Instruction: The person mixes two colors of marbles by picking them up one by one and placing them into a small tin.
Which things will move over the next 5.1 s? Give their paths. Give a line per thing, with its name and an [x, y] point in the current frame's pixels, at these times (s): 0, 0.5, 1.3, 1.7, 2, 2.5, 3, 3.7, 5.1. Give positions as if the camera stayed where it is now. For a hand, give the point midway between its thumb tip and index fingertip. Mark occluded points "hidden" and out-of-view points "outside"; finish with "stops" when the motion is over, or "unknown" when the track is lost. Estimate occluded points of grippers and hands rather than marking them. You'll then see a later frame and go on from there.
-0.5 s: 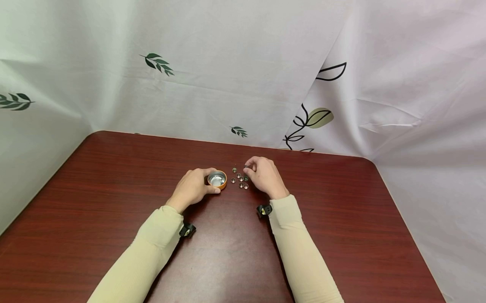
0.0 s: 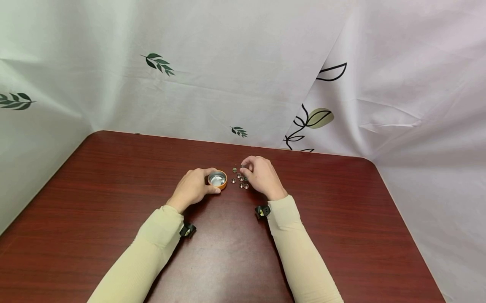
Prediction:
dark glass marble: [241, 168] [236, 170] [230, 172] [228, 173] [225, 175] [224, 177] [222, 178] [222, 178] hidden
right hand: [237, 169] [232, 171] [225, 174] [223, 175] [221, 177] [219, 179] [217, 180] stops

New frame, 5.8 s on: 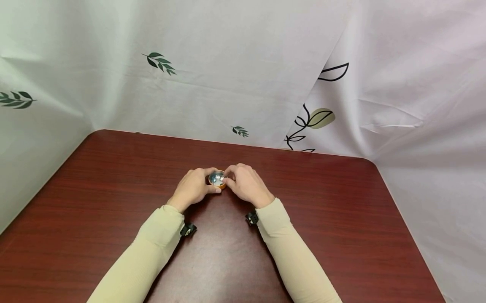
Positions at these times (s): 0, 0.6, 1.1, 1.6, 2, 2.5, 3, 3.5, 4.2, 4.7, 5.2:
right hand: [220, 179] [225, 176] [231, 173] [236, 171] [239, 172] [240, 172] [241, 173] [242, 174] [243, 177] stops

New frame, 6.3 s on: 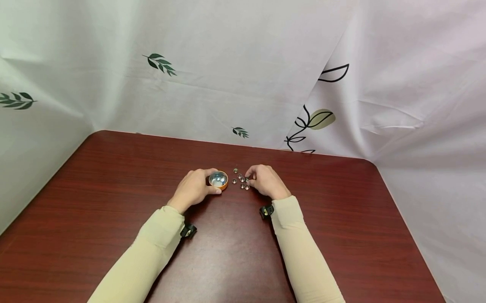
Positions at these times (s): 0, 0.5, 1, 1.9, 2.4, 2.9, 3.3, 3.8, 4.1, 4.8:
dark glass marble: [248, 180] [247, 179] [248, 178] [246, 175] [245, 173] [243, 172] [240, 172] [236, 173] [233, 175] [229, 177]
right hand: [244, 181] [244, 181] [244, 180] [242, 176] [241, 174] [238, 174] [236, 174] [231, 175] [228, 177] [223, 179]

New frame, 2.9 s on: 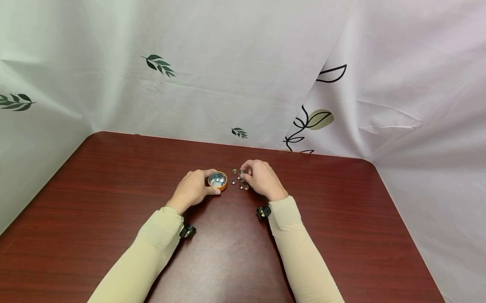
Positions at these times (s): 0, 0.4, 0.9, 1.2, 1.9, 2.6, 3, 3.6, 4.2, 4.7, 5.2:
dark glass marble: [241, 173] [239, 172] [235, 174] [232, 176] [227, 177] [225, 178] [223, 179] [222, 180] [222, 180] [222, 181] hidden
right hand: [237, 174] [235, 174] [230, 176] [227, 178] [222, 179] [220, 180] [219, 181] stops

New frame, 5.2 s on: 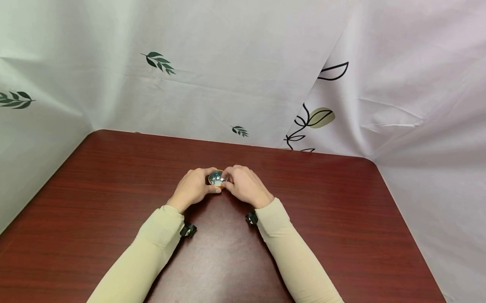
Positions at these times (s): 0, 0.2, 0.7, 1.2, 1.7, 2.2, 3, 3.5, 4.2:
right hand: [218, 182] [220, 180] [225, 176] [230, 173] [232, 172] [234, 173] [242, 180] [243, 183] [242, 186]

